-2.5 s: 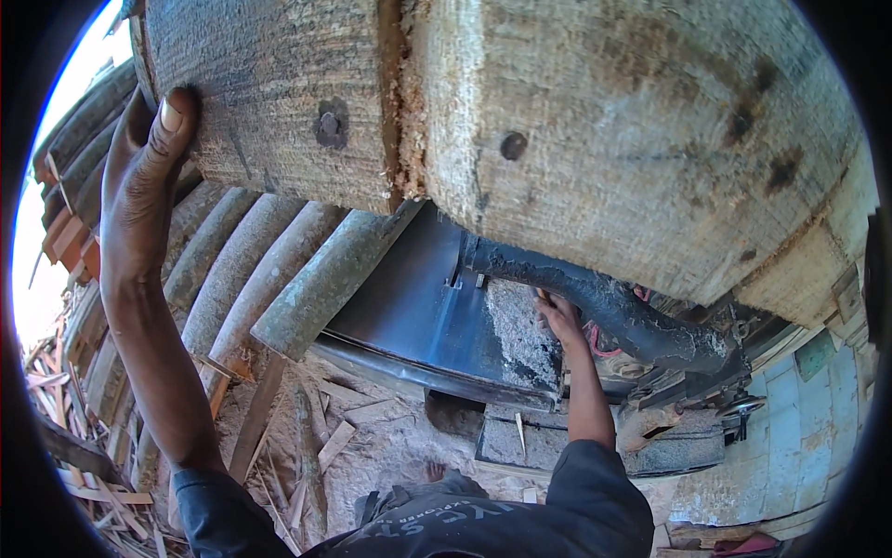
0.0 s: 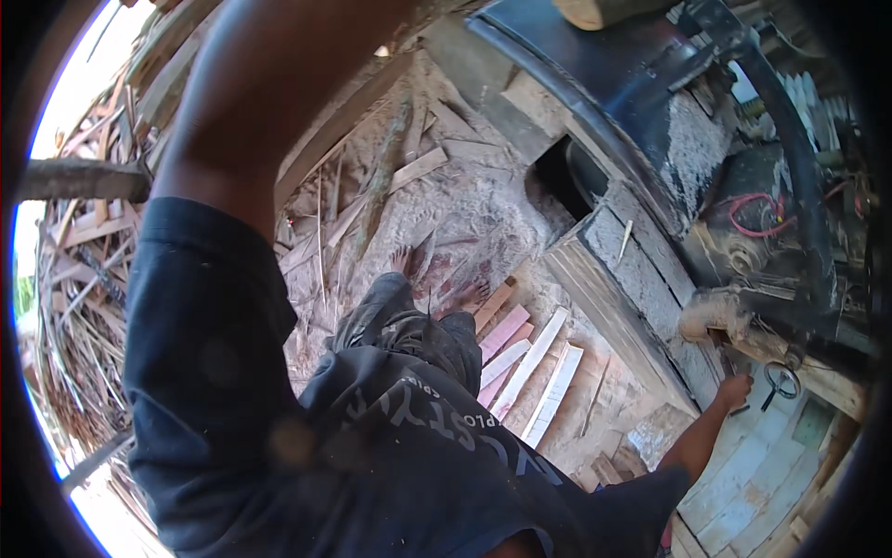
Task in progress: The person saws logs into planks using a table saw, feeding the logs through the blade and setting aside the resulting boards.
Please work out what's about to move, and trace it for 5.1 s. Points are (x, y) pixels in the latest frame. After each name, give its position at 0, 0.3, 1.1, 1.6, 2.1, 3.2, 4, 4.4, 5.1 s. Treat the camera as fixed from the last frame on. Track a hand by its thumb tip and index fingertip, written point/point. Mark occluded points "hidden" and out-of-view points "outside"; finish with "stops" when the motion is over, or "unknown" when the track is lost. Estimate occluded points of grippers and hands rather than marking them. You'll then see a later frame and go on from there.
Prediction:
thick mottled log: (599, 11) (599, 11) (599, 11) (599, 11) (599, 11) (647, 31) (602, 76) (534, 171) (376, 342)
wide pale slab with dark marks: hidden hidden hidden hidden hidden hidden (601, 127) (571, 170) (545, 249)
right hand: (737, 376)/(749, 368) (577, 356)/(577, 354) (449, 368)/(456, 362) (432, 381)/(436, 378) (476, 284)/(480, 283) (609, 127)/(572, 108) (521, 211)/(492, 191) (476, 265)/(452, 241) (468, 376)/(450, 364)

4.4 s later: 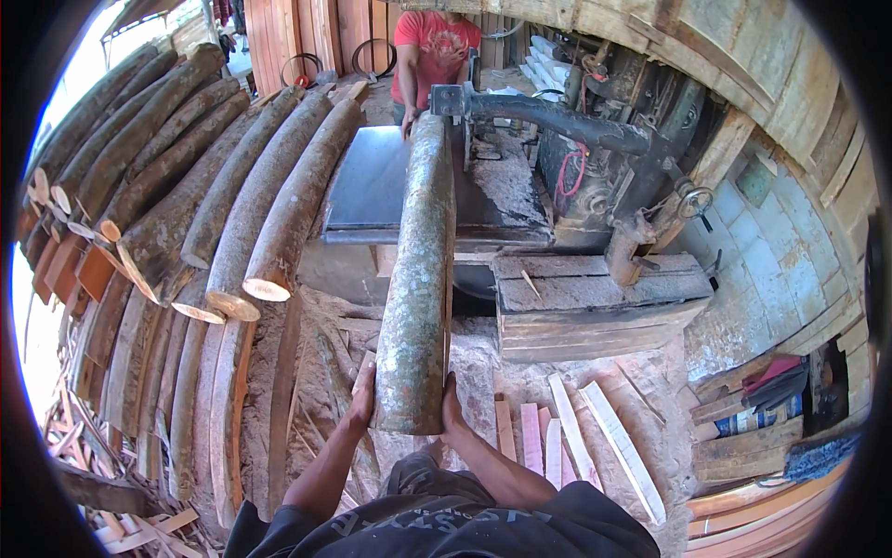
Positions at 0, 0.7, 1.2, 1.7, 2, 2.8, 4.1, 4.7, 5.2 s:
thick mottled log: (421, 265) (418, 389) (432, 216) (490, 139) (490, 139) (490, 139) (490, 139) (426, 127) (422, 192)
wide pale slab with dark marks: (450, 272) (481, 329) (509, 337) (479, 353) (513, 423) hidden hidden hidden hidden
narrow greenish bark slab: hidden hidden hidden hidden hidden hidden (445, 179) (445, 189) (447, 225)
left hand: (370, 365)/(386, 368) (389, 463)/(426, 469) (374, 334)/(403, 341) (382, 216)/(387, 231) (492, 300)/(501, 278) (459, 421)/(456, 416) (389, 212)/(389, 228) (393, 239)/(410, 246) (386, 293)/(406, 301)
right hand: (452, 376)/(426, 381) (520, 448)/(502, 458) (589, 477)/(575, 499) (551, 520)/(550, 518) outside (500, 466)/(504, 460) (460, 232)/(460, 242) (450, 255)/(449, 270) (454, 316)/(449, 324)

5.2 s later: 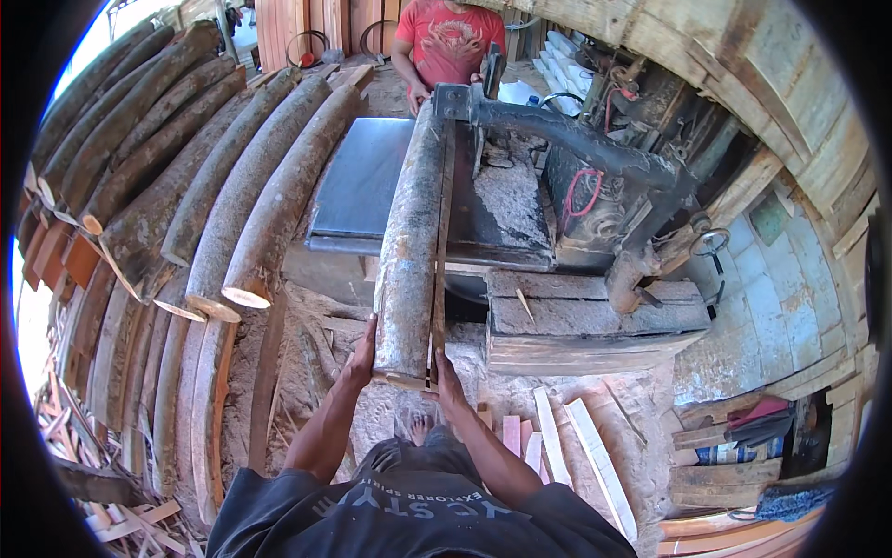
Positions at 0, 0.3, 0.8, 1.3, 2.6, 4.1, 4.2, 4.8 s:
thick mottled log: (413, 237) (408, 314) (403, 458) (404, 406) (458, 157) (458, 157) (458, 157) (457, 181)
narrow greenish bark slab: (443, 244) (443, 282) (438, 367) (497, 377) (439, 307) (329, 203) stops
bark-faced slab trimmed to a plank: hidden hidden hidden hidden hidden (437, 171) (437, 171) (432, 196)
left hand: (372, 317)/(393, 323) (364, 367)/(387, 369) (358, 458)/(380, 449) (370, 480)/(406, 481) (430, 305)/(401, 297) (404, 236)/(405, 254) (407, 223)/(409, 242) (425, 233)/(445, 245)
right hand: (442, 352)/(436, 353) (440, 407)/(436, 401) (432, 497)/(432, 479) (521, 529)/(537, 521) (509, 429)/(516, 426) (555, 104)/(559, 101) (556, 106)/(560, 102) (496, 212)/(505, 206)

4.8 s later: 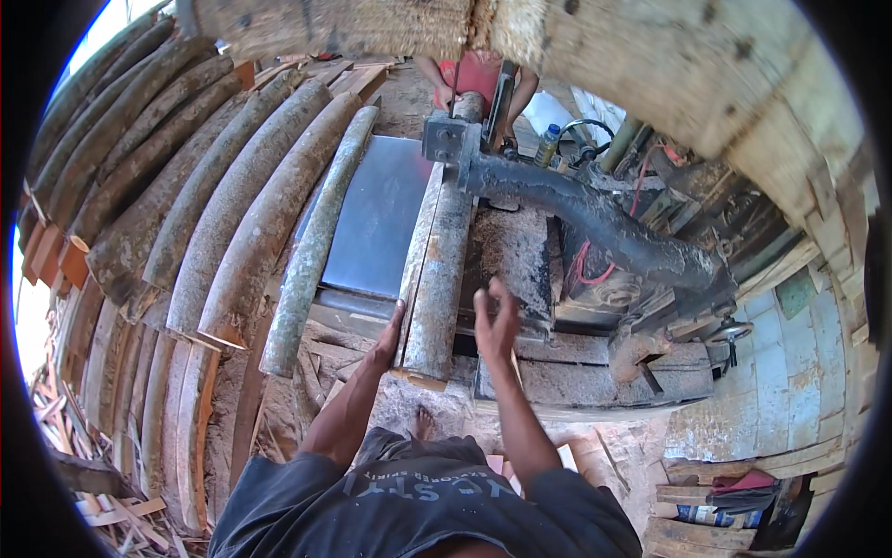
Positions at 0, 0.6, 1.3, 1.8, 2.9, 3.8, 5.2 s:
thick mottled log: (443, 251) (433, 343) (417, 447) (409, 517) (368, 509) (310, 239) (322, 228)
bark-faced slab trimmed to a plank: (417, 258) (409, 329) (391, 411) (380, 466) (362, 145) stops
left hand: (405, 302)/(429, 311) (382, 399)/(406, 401) (370, 499)/(390, 488) (378, 546)/(393, 538) (349, 472)/(384, 469) (256, 346)/(262, 336) (346, 374)/(345, 371)
right hand: (485, 297)/(498, 285) (442, 448)/(432, 434) (431, 542)/(426, 515) outside outside (296, 337)/(307, 338) (447, 401)/(450, 407)

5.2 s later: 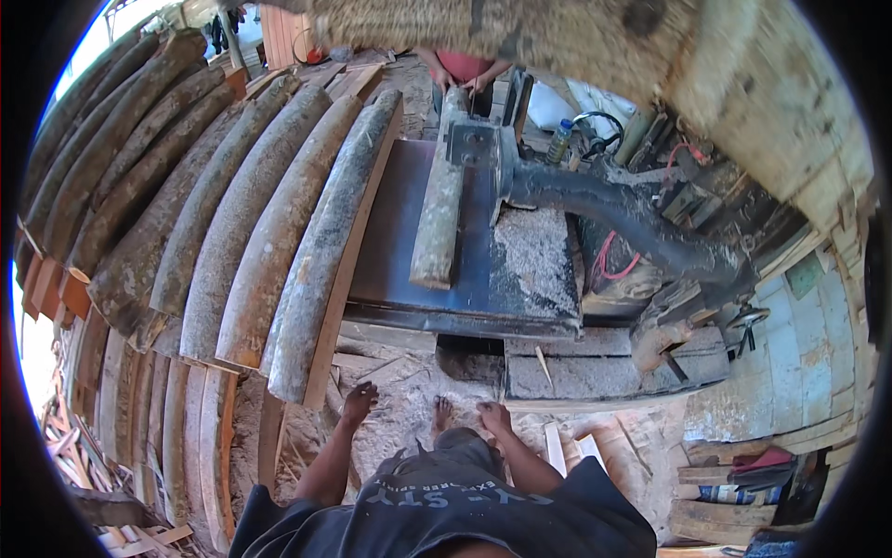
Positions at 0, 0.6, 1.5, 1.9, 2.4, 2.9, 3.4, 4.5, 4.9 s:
bark-faced slab trimmed to a plank: (442, 195) (429, 248) (415, 424) (412, 433) (403, 284) (403, 284) (403, 284) (455, 472) (425, 481)
thin pale wood strip: hidden hidden (454, 393) (443, 394) (434, 477) (363, 464) (333, 452) stops
thin bark-edged wood strip: hidden hidden hidden hidden hidden hidden hidden (432, 427) (401, 480)
left hand: (371, 389)/(368, 386) (414, 350)/(389, 333) (403, 530)/(381, 501) (400, 527)/(379, 502) (396, 418)/(392, 399) (375, 484)/(367, 486) (272, 479)/(252, 474) (431, 530)/(432, 520) outside/(415, 548)
right hand: (475, 404)/(478, 409) (433, 331)/(452, 317) (415, 515)/(433, 494) (423, 528)/(440, 508) (491, 502)/(497, 497) (478, 503)/(481, 500) (463, 403)/(468, 397) outside/(467, 547) outside

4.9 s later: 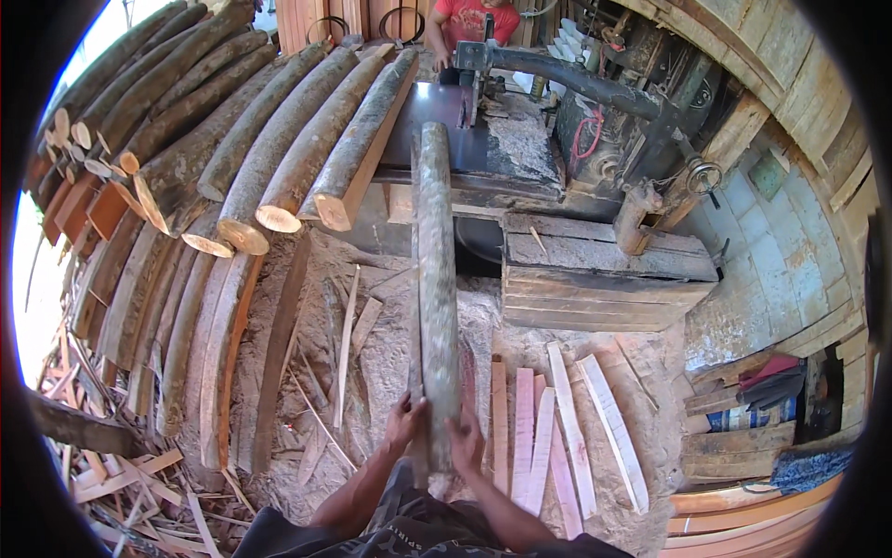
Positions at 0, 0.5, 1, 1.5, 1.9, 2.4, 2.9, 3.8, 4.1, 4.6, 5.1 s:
bark-faced slab trimmed to a plank: (438, 286) (470, 94) (470, 94) (470, 94) (470, 94) (470, 94) (470, 94) (458, 149) (455, 180) (453, 249) (540, 442)
thin bark-edged wood strip: (415, 286) (407, 262) (486, 551) hidden hidden hidden hidden hidden hidden hidden hidden
tapered thin offcut board: hidden hidden hidden hidden hidden hidden hidden (451, 162) (447, 188) (444, 249) (472, 413)
left hand: (423, 402)/(421, 392) (413, 384)/(419, 380) (473, 438)/(473, 446) (473, 449)/(468, 437) (349, 459)/(346, 461) (386, 350)/(385, 352) (407, 268)/(404, 274) (450, 215)/(446, 220) (445, 268)/(442, 266) (440, 350)/(439, 341) (478, 491)/(477, 491)
right hand: (446, 418)/(466, 403) (401, 292)/(409, 292) outside (483, 526)/(484, 523) (519, 402)/(521, 396) (496, 372)/(497, 380) (485, 240)/(484, 245) (452, 228)/(458, 231) (447, 281)/(455, 275) (443, 368)/(448, 357) outside/(536, 548)

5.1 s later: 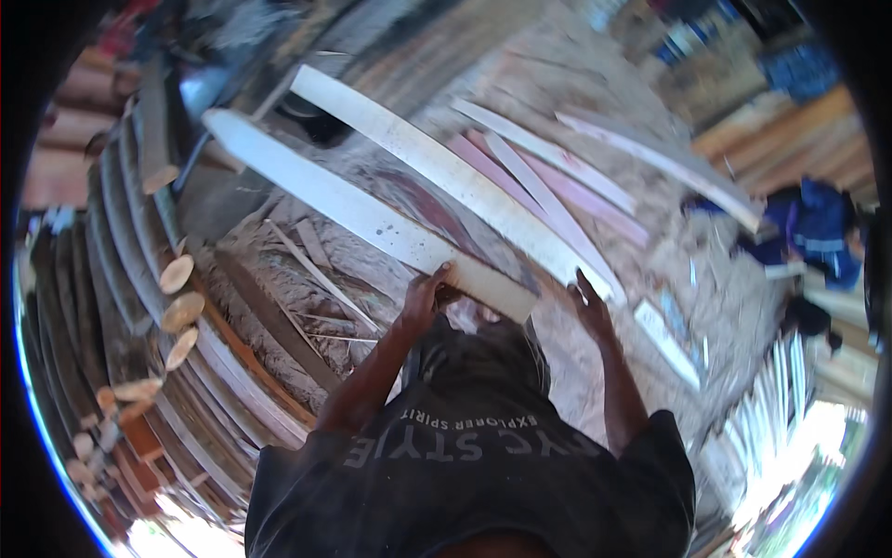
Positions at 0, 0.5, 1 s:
bark-faced slab trimmed to a plank: (453, 177) (570, 214) (570, 214)
tapered thin offcut board: (365, 216) (686, 389) hidden
left hand: (445, 270)/(452, 270) (552, 375)/(558, 353) (338, 245)/(339, 243)
right hand: (568, 294)/(573, 274) (725, 432)/(749, 417) (460, 197)/(463, 185)

